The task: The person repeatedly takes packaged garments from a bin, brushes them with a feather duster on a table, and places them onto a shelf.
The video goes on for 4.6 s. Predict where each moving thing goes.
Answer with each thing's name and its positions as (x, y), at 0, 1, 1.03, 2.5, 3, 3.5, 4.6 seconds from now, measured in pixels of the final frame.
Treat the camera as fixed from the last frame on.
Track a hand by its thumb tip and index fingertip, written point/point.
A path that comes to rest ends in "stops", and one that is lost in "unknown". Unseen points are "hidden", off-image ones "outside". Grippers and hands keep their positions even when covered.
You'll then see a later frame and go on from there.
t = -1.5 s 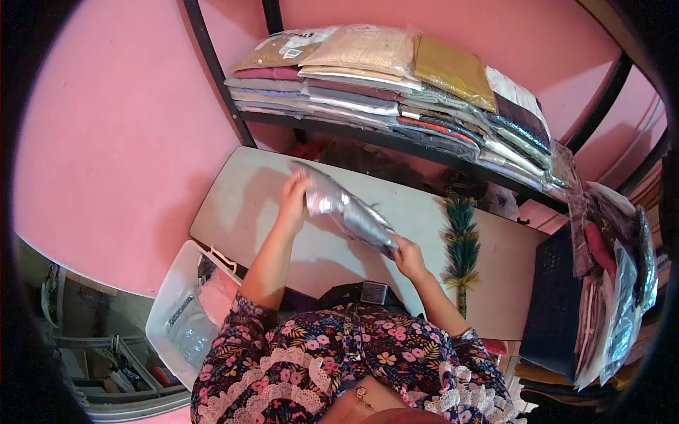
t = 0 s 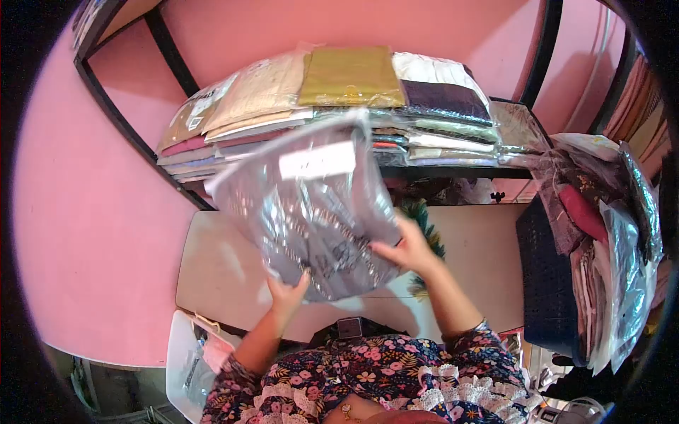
bagged purple-grey beaded garment: (310, 210) (430, 72) (429, 71) (440, 95) stops
bagged light blue-grey garment: (190, 386) (190, 386) (190, 386) (190, 386) (193, 376) (191, 368) (207, 273)
left hand: (306, 272)/(278, 250) (401, 61)/(377, 37) (400, 61)/(376, 37) (200, 357)/(197, 348) (184, 364)/(178, 357) (179, 360)/(177, 355) (181, 276)/(181, 269)
right hand: (373, 246)/(373, 214) (468, 55)/(472, 56) (468, 56)/(471, 56) (308, 357)/(314, 342) (328, 351)/(334, 336) (324, 337)/(328, 322) (416, 313)/(426, 299)

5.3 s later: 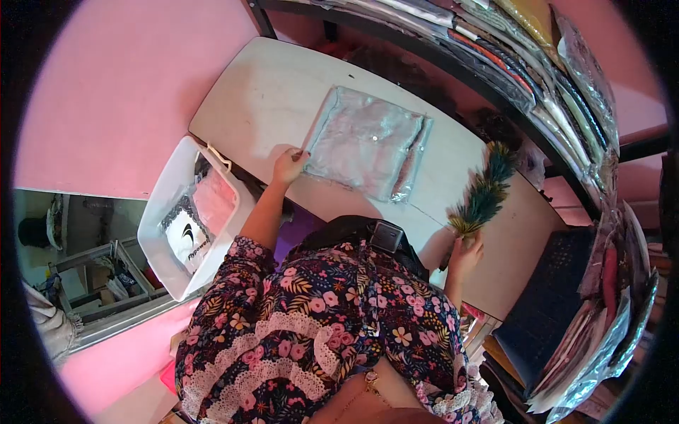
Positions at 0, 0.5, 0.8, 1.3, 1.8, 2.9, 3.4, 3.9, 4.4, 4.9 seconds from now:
bagged light blue-grey garment: (367, 143) (365, 143) (392, 92) (363, 145) (362, 145) (361, 142) (357, 144) (349, 143) (354, 142) (359, 141)
green and yellow feather duster: (482, 197) (487, 197) (487, 197) (472, 194) (396, 167) (319, 164) (337, 115) (411, 130) (359, 162) (397, 149)
left hand: (308, 155)/(300, 152) (330, 142)/(327, 135) (322, 107)/(322, 93) (315, 169)/(307, 140) (313, 179)/(316, 166) (267, 159)/(251, 147) (304, 169)/(303, 148) (303, 173)/(302, 152) unknown
right hand: (462, 238)/(481, 231) (412, 157)/(413, 155) (454, 145)/(457, 138) (447, 243)/(464, 238) (415, 233)/(423, 218) (372, 204)/(369, 189) (375, 161)/(375, 149) (420, 189)/(424, 178) (401, 220)/(401, 206) (423, 209)/(428, 195)

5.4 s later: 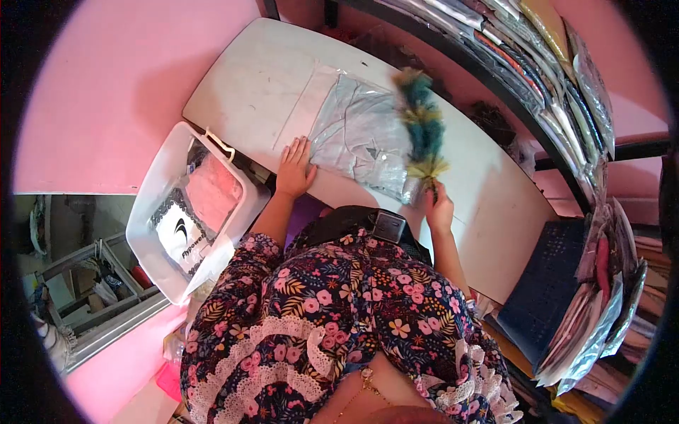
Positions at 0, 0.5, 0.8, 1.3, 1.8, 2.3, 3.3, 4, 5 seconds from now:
bagged light blue-grey garment: (361, 136) (372, 134) (376, 132) (373, 134) (364, 132) (379, 124) (375, 124) (420, 119) (382, 138)
green and yellow feather duster: (423, 132) (345, 165) (335, 160) (359, 115) (420, 132) (377, 152) (513, 171) (513, 171) (448, 150)
left hand: (313, 166)/(312, 142) (313, 169)/(295, 141) (316, 172)/(312, 145) (312, 169)/(314, 150) (309, 167)/(314, 147) (307, 165)/(312, 145) (321, 93)/(296, 67) (332, 112)/(345, 104) (321, 159)/(324, 140)
right hand: (431, 193)/(436, 180) (398, 205)/(396, 190) (388, 196)/(385, 181) (396, 166)/(397, 150) (427, 192)/(432, 179) (414, 205)/(415, 191) (428, 123)/(440, 121) (485, 173)/(486, 157) (440, 218)/(450, 200)

